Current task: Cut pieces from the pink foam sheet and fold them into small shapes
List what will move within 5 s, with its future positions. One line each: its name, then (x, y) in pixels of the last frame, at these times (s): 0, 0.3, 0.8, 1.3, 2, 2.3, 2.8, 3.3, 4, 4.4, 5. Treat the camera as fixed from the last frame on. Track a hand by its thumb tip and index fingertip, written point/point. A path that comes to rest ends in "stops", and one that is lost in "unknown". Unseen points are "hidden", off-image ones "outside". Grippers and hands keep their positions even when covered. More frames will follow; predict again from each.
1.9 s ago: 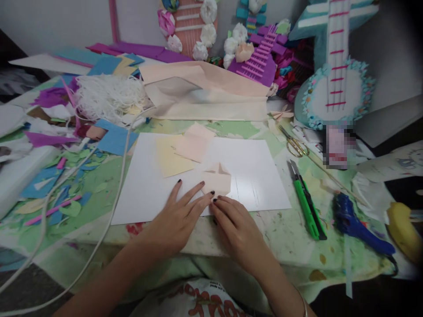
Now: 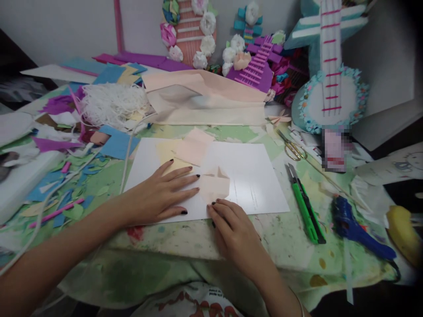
small folded pale pink sheet: (213, 188) (213, 187) (214, 187) (215, 187) (219, 193) stops
left hand: (185, 206)/(200, 192) (193, 236)/(212, 208) (188, 229)/(209, 207) (184, 219)/(204, 198) (204, 215)/(216, 204) (217, 212)/(218, 211) (219, 209)/(219, 200) (210, 207)/(214, 199) (207, 206)/(212, 207) (205, 204)/(209, 208) (205, 203)/(207, 205)
right hand: (219, 224)/(207, 208) (218, 225)/(207, 209) (219, 225)/(207, 208) (219, 224)/(207, 208) (233, 215)/(229, 213) (229, 215)/(224, 209) (233, 201)/(226, 199) (241, 197)/(231, 199) (240, 201)/(230, 202) (237, 200)/(234, 201) (236, 200)/(236, 201)

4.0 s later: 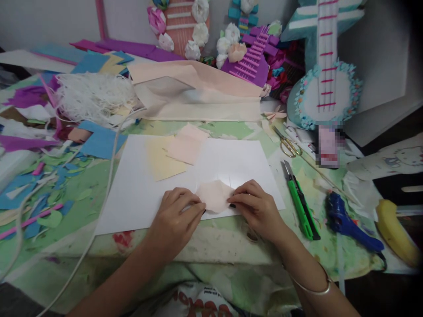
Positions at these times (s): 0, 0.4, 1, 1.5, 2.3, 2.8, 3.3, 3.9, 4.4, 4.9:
left hand: (201, 207)/(207, 208) (199, 205)/(203, 209) (200, 203)/(201, 206) (200, 204)/(201, 206) (206, 216)/(209, 210) (211, 226)/(211, 206) (220, 233)/(222, 206) (216, 234)/(214, 208) (204, 236)/(203, 212) (201, 215)/(197, 190)
right hand: (236, 201)/(226, 202) (233, 200)/(230, 201) (232, 199)/(232, 201) (233, 200)/(234, 203) (236, 209)/(224, 202) (237, 219)/(225, 206) (238, 218)/(229, 208) (232, 221)/(222, 207) (233, 219)/(222, 206) (222, 224)/(216, 205)

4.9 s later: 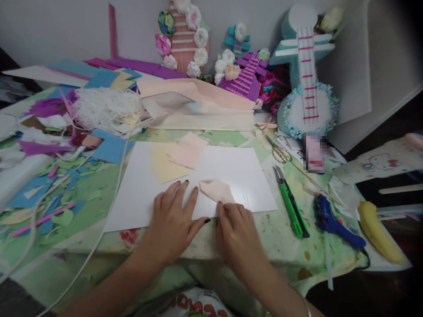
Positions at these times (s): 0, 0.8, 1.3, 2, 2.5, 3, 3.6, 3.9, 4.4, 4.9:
small folded pale pink sheet: (217, 191) (204, 185) (209, 190) (208, 190) (213, 194) (216, 202) (214, 199) stops
left hand: (201, 213)/(198, 191) (225, 229)/(225, 207) (249, 239)/(266, 229) (234, 233)/(240, 224) (208, 214)/(208, 205) (209, 215)/(210, 216) (202, 207)/(204, 212) (202, 203)/(203, 208) (200, 204)/(201, 206) (200, 202)/(200, 206)
right hand: (220, 222)/(215, 205) (225, 183)/(209, 175) (227, 178)/(222, 179) (231, 188)/(219, 183) (227, 211)/(227, 201) (228, 214)/(224, 211) (232, 204)/(222, 202) (231, 201)/(223, 202) (230, 199)/(227, 201) (228, 200)/(229, 202)

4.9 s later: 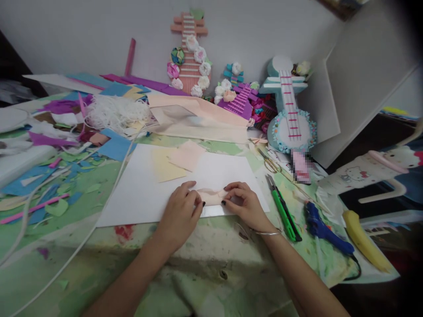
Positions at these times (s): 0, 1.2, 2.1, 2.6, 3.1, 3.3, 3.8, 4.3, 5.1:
small folded pale pink sheet: (211, 196) (213, 196) (210, 196) (209, 196) (210, 197) (207, 196) (207, 198) (211, 204) (218, 180)
left hand: (198, 201)/(198, 205) (198, 202)/(204, 199) (214, 227)/(210, 207) (226, 239)/(215, 204) (224, 239)/(213, 204) (222, 238)/(211, 204) (215, 236)/(206, 207) (199, 207)/(198, 193) (209, 171)/(209, 172)
right hand: (225, 201)/(226, 202) (226, 201)/(226, 200) (228, 206)/(219, 202) (228, 208)/(219, 203) (229, 211)/(219, 206) (230, 210)/(222, 207) (227, 212)/(217, 206) (229, 202)/(220, 200) (226, 163)/(218, 168)

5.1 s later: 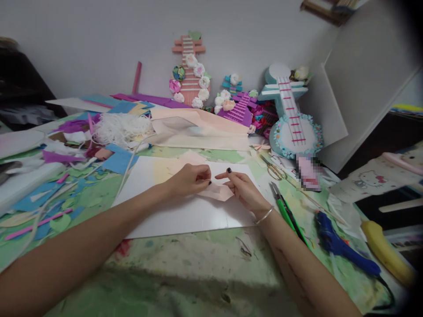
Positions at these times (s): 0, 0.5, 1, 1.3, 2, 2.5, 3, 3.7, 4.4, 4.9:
small folded pale pink sheet: (217, 191) (216, 189) (214, 188) (215, 186) (216, 186) (216, 184) stops
right hand: (223, 173)/(216, 178) (220, 186)/(217, 182) (219, 187)/(216, 181) (217, 190)/(216, 182) (218, 194)/(215, 182) (221, 189)/(219, 183) (226, 183)/(223, 165) (226, 186)/(223, 177) (224, 185)/(223, 169) (224, 184)/(223, 171)

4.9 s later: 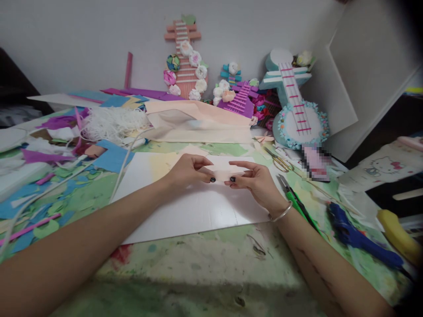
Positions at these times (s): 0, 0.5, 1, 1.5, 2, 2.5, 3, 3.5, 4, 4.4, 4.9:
left hand: (214, 181)/(214, 170) (214, 179)/(212, 167) (212, 180)/(217, 166) (220, 182)/(219, 169) (217, 183)/(216, 172) (218, 180)/(215, 171) (221, 178)/(219, 177) (220, 179)/(219, 177) (221, 175)/(219, 174) (218, 172)/(220, 167) (212, 173)/(218, 168)
right hand: (232, 178)/(229, 164) (232, 177)/(233, 160) (230, 180)/(228, 163) (229, 180)/(228, 164) (228, 184)/(224, 167) (230, 175)/(229, 176) (229, 175)/(229, 177) (227, 180)/(227, 178) (228, 178)/(229, 177) (237, 174)/(232, 168) (239, 179)/(237, 173)

